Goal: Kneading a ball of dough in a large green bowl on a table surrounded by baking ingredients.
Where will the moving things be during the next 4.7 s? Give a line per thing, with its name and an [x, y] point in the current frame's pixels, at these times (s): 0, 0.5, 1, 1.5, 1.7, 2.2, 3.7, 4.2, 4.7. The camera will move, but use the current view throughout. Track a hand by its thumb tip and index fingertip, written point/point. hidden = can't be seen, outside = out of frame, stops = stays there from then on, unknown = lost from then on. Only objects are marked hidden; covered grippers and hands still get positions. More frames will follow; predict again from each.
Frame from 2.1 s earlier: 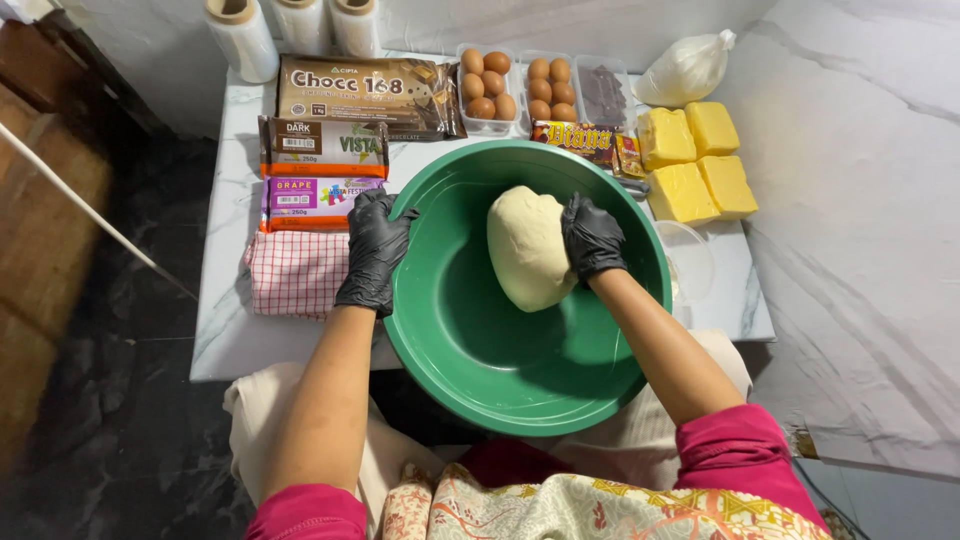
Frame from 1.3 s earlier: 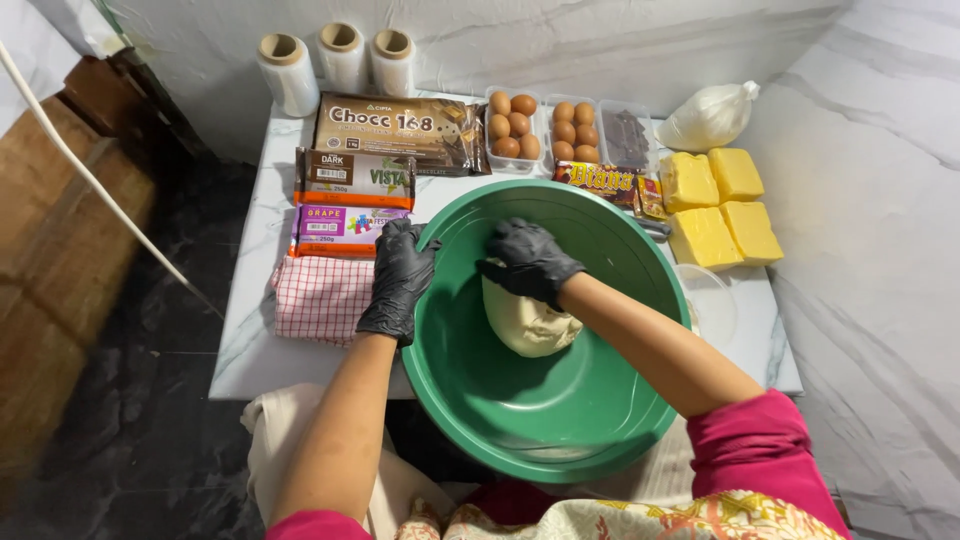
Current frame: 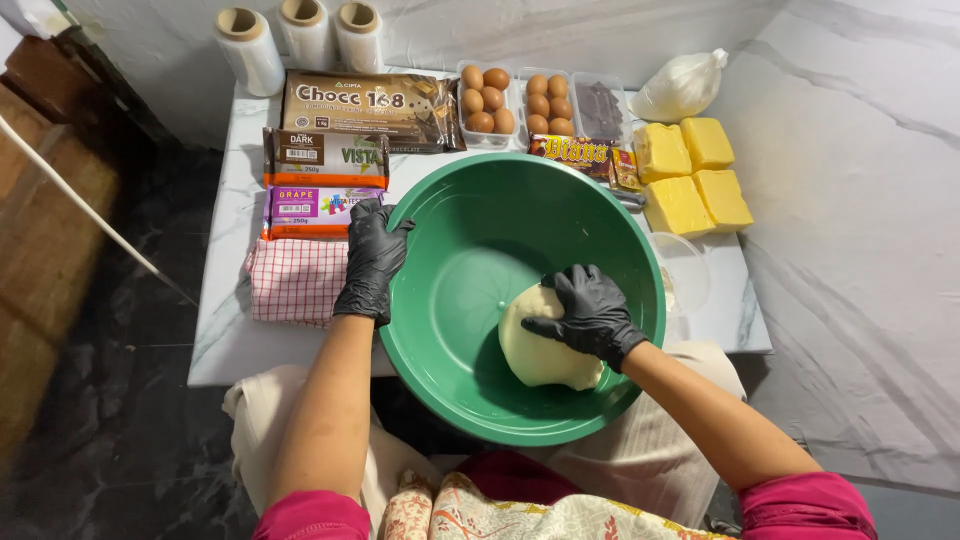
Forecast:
ball of pale dough: [550, 336] [544, 297] [477, 271] [507, 292] [505, 293] [493, 281] [474, 274] [499, 291] [475, 309]
right hand: [530, 326]/[548, 285] [528, 243]/[546, 241] [468, 231]/[486, 231] [524, 283]/[539, 260] [479, 327]/[462, 250] [459, 242]/[467, 219] [452, 244]/[481, 211] [521, 223]/[535, 230] [430, 267]/[438, 261]

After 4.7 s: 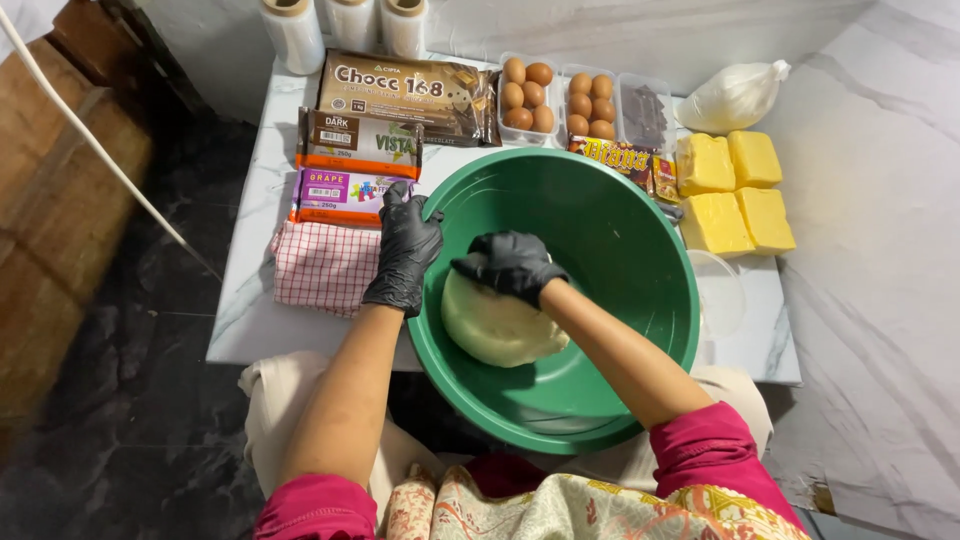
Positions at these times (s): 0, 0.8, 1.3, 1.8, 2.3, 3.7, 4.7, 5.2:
ball of pale dough: [502, 312] [564, 286] [523, 261] [496, 305] [532, 324] [551, 276] [508, 259] [494, 288]
right hand: [464, 267]/[472, 261] [643, 251]/[642, 238] [544, 216]/[561, 212] [505, 367]/[483, 343] [500, 250]/[505, 239] [582, 229]/[576, 220] [509, 192]/[533, 199] [445, 306]/[457, 254]

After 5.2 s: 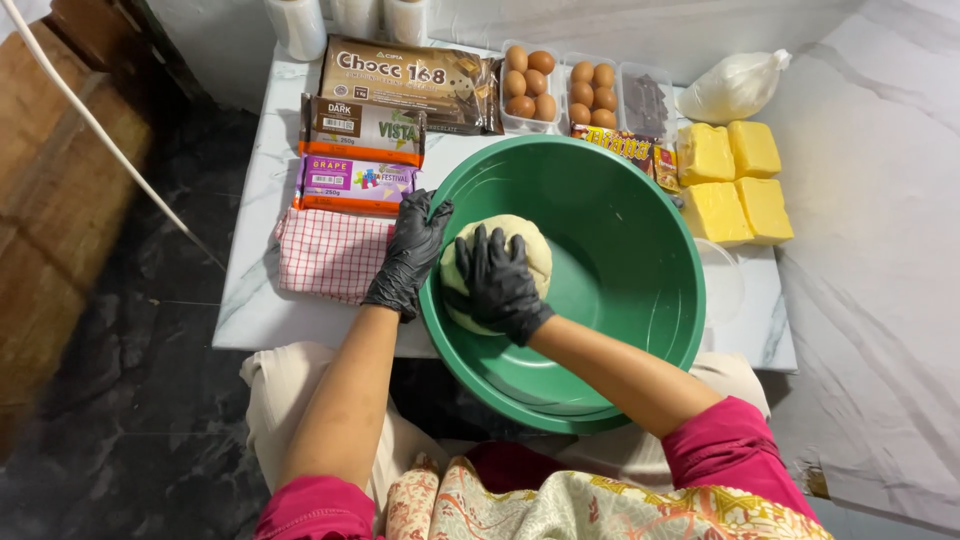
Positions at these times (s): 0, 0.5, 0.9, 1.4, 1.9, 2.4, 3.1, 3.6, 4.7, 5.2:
ball of pale dough: [497, 273] [571, 262] [579, 273] [572, 324] [509, 316] [520, 282] [589, 252] [605, 278] [569, 289] [541, 331]
left hand: [448, 204]/[437, 193] [447, 207]/[437, 192] [444, 211]/[436, 195] [450, 210]/[437, 197] [464, 205]/[450, 199] [462, 230]/[445, 191] [445, 237]/[441, 210] stops
right hand: [449, 291]/[461, 239] [595, 185]/[604, 177] [531, 225]/[554, 211] [580, 290]/[585, 237] [471, 276]/[483, 260] [484, 365]/[469, 325] [623, 236]/[639, 243] [642, 314]/[660, 312] [580, 207]/[585, 210] [485, 376]/[482, 325]

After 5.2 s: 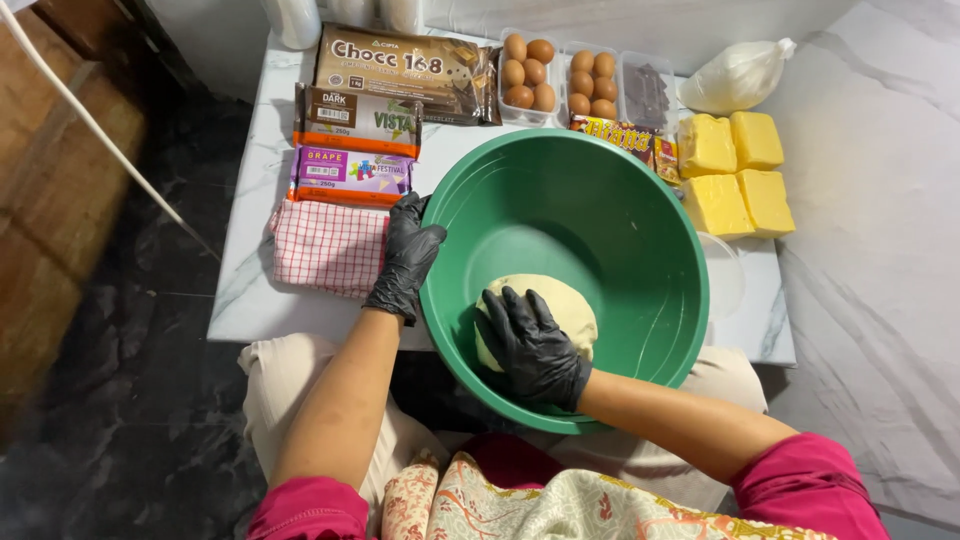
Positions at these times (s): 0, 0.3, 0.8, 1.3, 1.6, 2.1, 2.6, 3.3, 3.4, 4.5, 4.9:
ball of pale dough: [537, 322] [526, 302] [522, 289] [519, 292] [495, 308] [494, 278] [522, 278] [520, 313] [537, 329] [524, 286] [564, 311]
left hand: [440, 232]/[421, 195] [436, 235]/[418, 195] [436, 230]/[421, 192] [436, 228]/[424, 193] [449, 220]/[432, 196] [444, 221]/[437, 208] [448, 226]/[430, 201] [444, 225]/[435, 206] [443, 226]/[433, 205] [436, 231]/[418, 194] [439, 230]/[419, 196]
right hand: [481, 367]/[477, 317] [462, 291]/[485, 270] [481, 237]/[500, 236] [558, 233]/[553, 244] [486, 288]/[512, 232] [461, 229]/[488, 216] [558, 233]/[568, 237] [509, 282]/[527, 281] [529, 325]/[551, 327] [470, 231]/[474, 238] [520, 281]/[562, 285]

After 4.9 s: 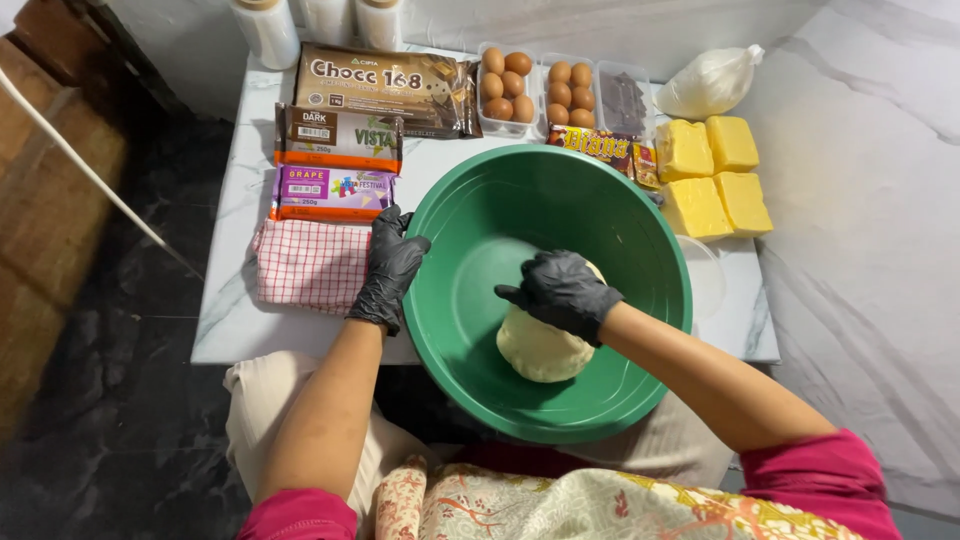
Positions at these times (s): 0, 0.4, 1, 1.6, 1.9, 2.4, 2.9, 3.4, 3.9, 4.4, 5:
ball of pale dough: [549, 322] [593, 336] [543, 287] [538, 307] [539, 345] [513, 300] [506, 292] [564, 327] [582, 308] [537, 283] [541, 278]
left hand: [424, 245]/[404, 212] [426, 244]/[403, 208] [418, 244]/[402, 213] [421, 248]/[412, 221] [423, 248]/[414, 223] [420, 247]/[402, 217] [416, 249]/[416, 226] [419, 250]/[411, 226] [423, 246]/[408, 219] [414, 251]/[410, 231] [417, 248]/[413, 231]
right hand: [505, 295]/[547, 296] [547, 361]/[543, 321] [493, 254]/[503, 250] [537, 227]/[544, 244] [538, 331]/[554, 341] [477, 248]/[494, 255] [451, 232]/[469, 226] [510, 293]/[551, 302] [540, 337]/[542, 304] [477, 280]/[500, 270] [531, 252]/[556, 270]

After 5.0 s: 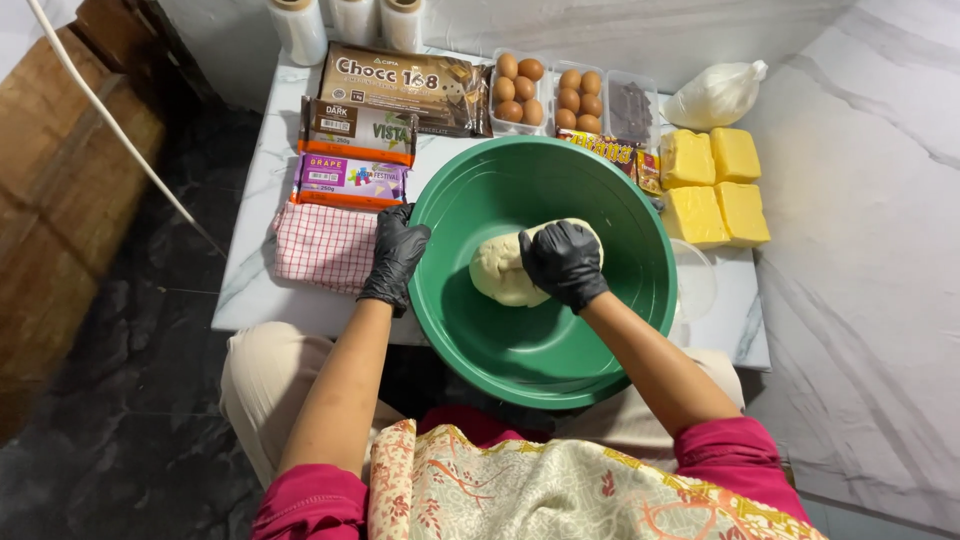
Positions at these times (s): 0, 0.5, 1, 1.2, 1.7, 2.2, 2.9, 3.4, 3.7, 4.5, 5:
ball of pale dough: [533, 262] [540, 295] [523, 268] [521, 271] [496, 233] [492, 280] [497, 261] [511, 242] [526, 272] [515, 259] [523, 261]
right hand: [525, 238]/[547, 255] [484, 306]/[490, 271] [444, 231]/[464, 218] [453, 235]/[473, 230] [495, 224]/[512, 232] [515, 233]/[528, 235] [502, 191]/[519, 203] [509, 195]/[537, 211] [471, 277]/[515, 290] [506, 199]/[527, 223] [474, 199]/[494, 211]

